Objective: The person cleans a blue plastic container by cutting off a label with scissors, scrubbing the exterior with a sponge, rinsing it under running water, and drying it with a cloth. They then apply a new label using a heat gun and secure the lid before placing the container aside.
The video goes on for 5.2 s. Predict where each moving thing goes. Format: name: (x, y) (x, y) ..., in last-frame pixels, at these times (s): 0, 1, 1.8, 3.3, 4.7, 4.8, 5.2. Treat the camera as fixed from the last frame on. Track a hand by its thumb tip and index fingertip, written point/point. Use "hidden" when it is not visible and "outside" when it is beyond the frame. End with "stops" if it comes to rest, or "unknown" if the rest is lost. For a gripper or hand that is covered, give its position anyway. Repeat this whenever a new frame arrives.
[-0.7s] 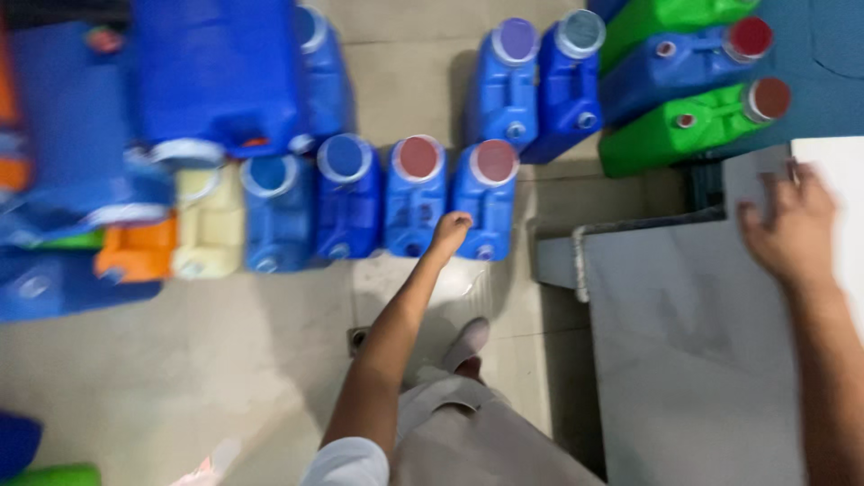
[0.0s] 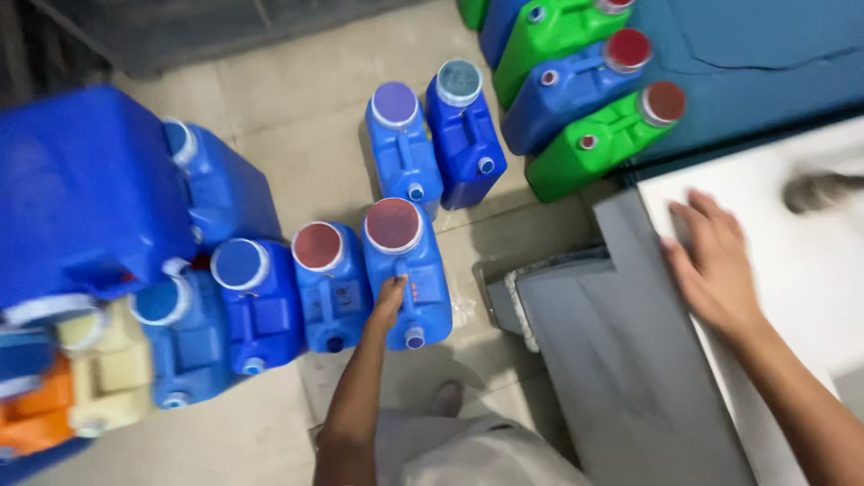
blue plastic jerrycan with dark red lid: (408, 277) hidden outside outside outside outside outside
right hand: (668, 245)/(678, 208) outside outside outside outside outside outside

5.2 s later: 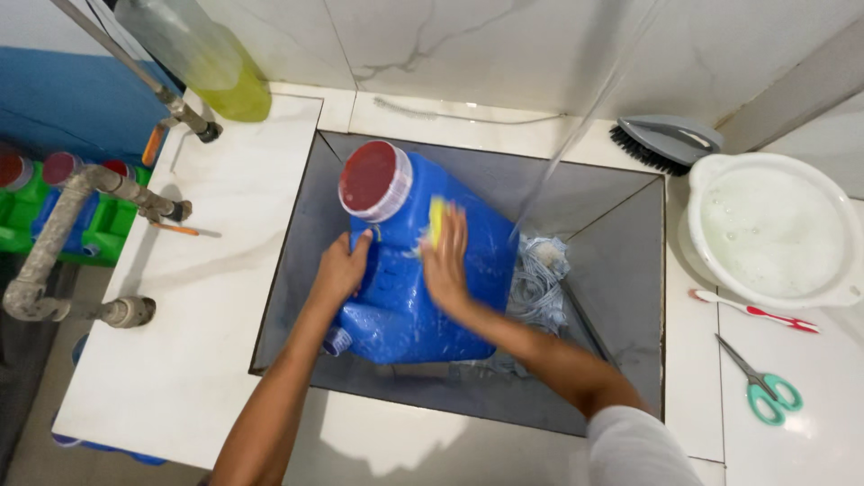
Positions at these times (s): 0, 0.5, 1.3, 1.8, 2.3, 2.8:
blue plastic jerrycan with dark red lid: (421, 263) (427, 267) (452, 278) (439, 288) (427, 267) (430, 267)
yellow sponge: (439, 219) (453, 237) (442, 169) (492, 184) (488, 265) (495, 301)
left hand: (365, 231)/(359, 251) (371, 230)/(372, 257) (424, 235)/(410, 199) (427, 253)/(418, 212) (388, 211)/(378, 193) (392, 207)/(378, 184)
right hand: (430, 237)/(450, 207) (442, 257)/(462, 227) (443, 190)/(452, 169) (483, 159)/(477, 162) (479, 265)/(491, 255) (483, 292)/(496, 286)

